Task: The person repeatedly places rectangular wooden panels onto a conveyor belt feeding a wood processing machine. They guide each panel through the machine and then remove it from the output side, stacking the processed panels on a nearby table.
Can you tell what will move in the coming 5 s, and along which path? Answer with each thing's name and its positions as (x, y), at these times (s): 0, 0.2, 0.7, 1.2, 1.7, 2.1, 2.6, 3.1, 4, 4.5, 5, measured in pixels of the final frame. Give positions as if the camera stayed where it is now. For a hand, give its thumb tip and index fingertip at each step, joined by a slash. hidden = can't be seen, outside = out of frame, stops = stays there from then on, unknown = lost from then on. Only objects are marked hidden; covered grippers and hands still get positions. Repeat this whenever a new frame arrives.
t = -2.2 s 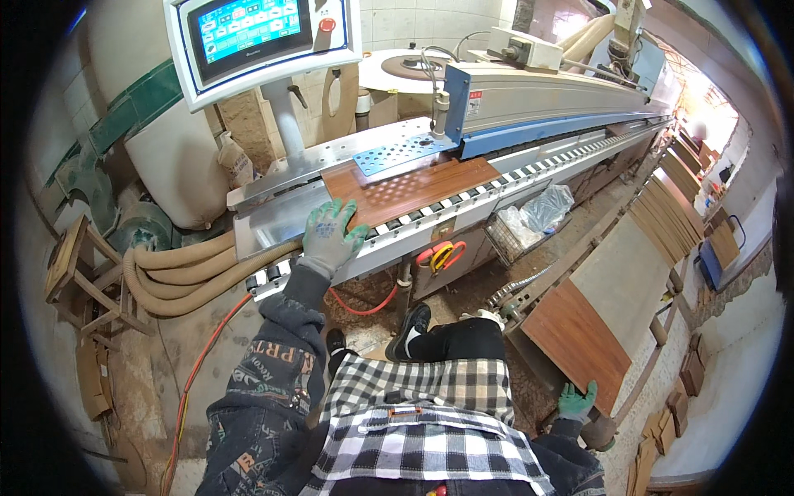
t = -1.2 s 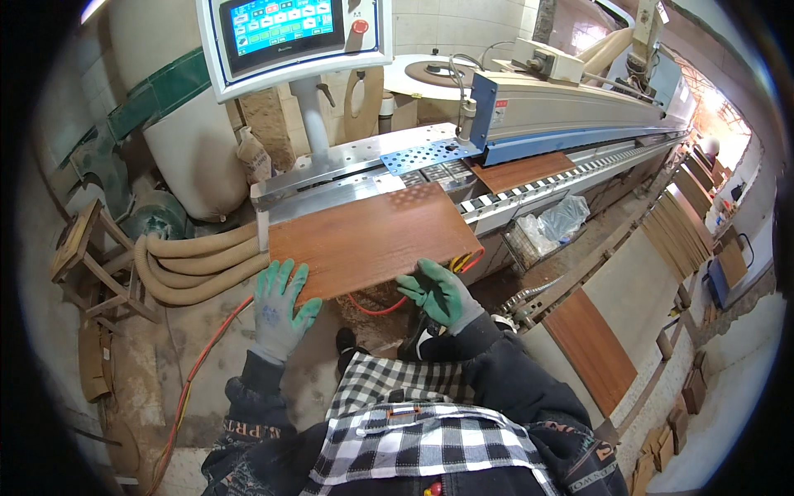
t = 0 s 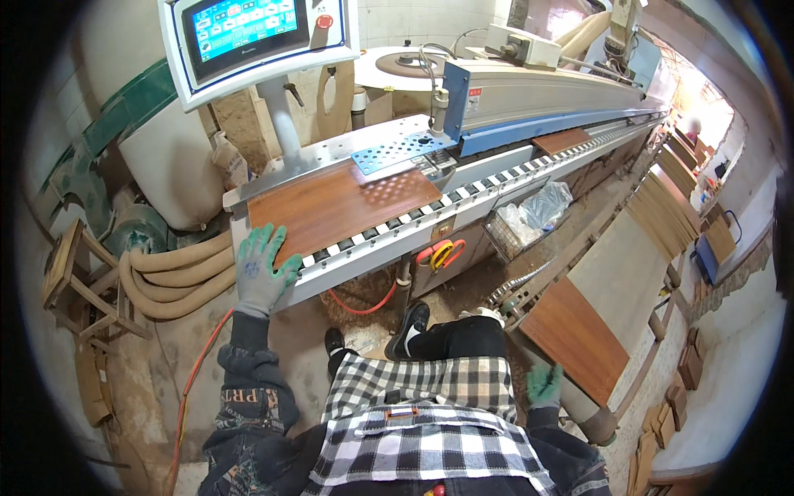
reddish-brown wooden panel: (342, 207) (343, 206) (342, 208) (343, 208) (356, 204) (365, 201) (422, 186) (589, 135) stops
reddish-brown wooden panel: (574, 337) (575, 339) (576, 337) (571, 341) (571, 342) (574, 343) (574, 329) (436, 260) (345, 206) stops
left hand: (294, 260)/(281, 230) (297, 260)/(282, 229) (290, 264)/(275, 233) (273, 267)/(264, 241) unknown
right hand: (556, 366)/(550, 366) (571, 370)/(564, 366) (577, 363)/(571, 359) (567, 370)/(558, 366) (578, 382)/(568, 377) (585, 385)/(573, 378) (593, 377)/(589, 371) (497, 299)/(482, 293) (552, 348)/(578, 336) (541, 367)/(568, 348) (559, 336)/(581, 326)

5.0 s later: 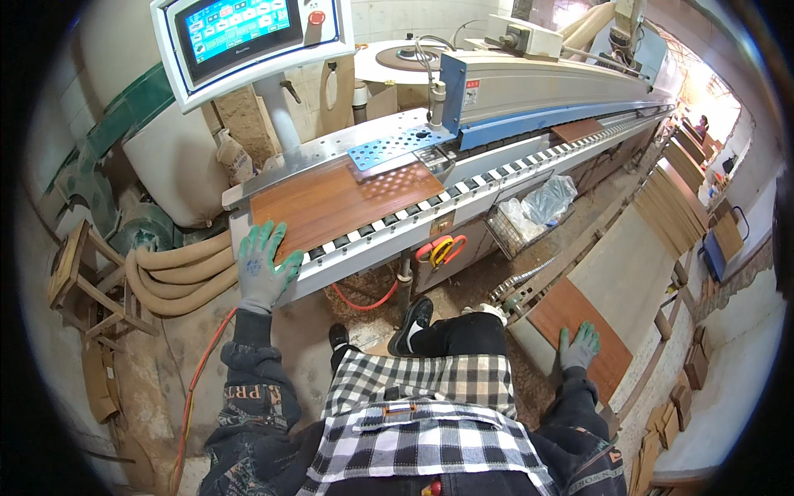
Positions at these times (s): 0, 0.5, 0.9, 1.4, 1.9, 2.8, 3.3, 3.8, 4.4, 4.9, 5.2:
reddish-brown wooden panel: (344, 202) (343, 203) (343, 204) (343, 206) (373, 196) (611, 130) stops
reddish-brown wooden panel: (581, 336) (575, 350) (581, 344) (579, 347) (578, 348) (475, 263) (338, 233) (336, 212) (346, 196) (339, 201) (340, 203)
left hand: (297, 256)/(280, 228) (297, 256)/(282, 227) (298, 256)/(282, 226) (272, 267)/(265, 240) (306, 249)/(300, 222) (363, 317)/(345, 271) (287, 292)/(269, 264) (273, 261)/(262, 236) (247, 253)/(244, 229) (246, 258)/(239, 234) (252, 266)/(246, 239)
right hand: (563, 333)/(586, 323) (549, 382)/(541, 386) (593, 373)/(586, 367) (597, 378)/(589, 370) (604, 381)/(596, 373) (528, 312)/(516, 309) (428, 253)/(408, 251) (501, 371)/(500, 369) (455, 327)/(459, 329) (448, 330)/(456, 332) (478, 319)/(466, 320)

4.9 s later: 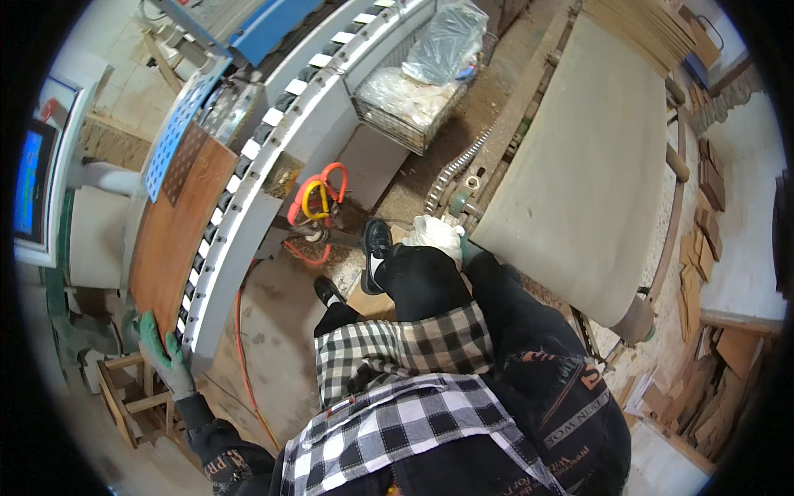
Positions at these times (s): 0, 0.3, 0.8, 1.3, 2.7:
reddish-brown wooden panel: (177, 232) (185, 230) (188, 229) (190, 234) (281, 84)
left hand: (166, 332)/(149, 315) (174, 335)/(155, 316) (177, 342)/(158, 324) (179, 341)/(159, 324) (187, 309)/(165, 293)
right hand: (409, 250)/(422, 246) (435, 227)/(424, 230) (420, 225)/(426, 227) (421, 225)/(429, 225) (429, 223)/(428, 225)

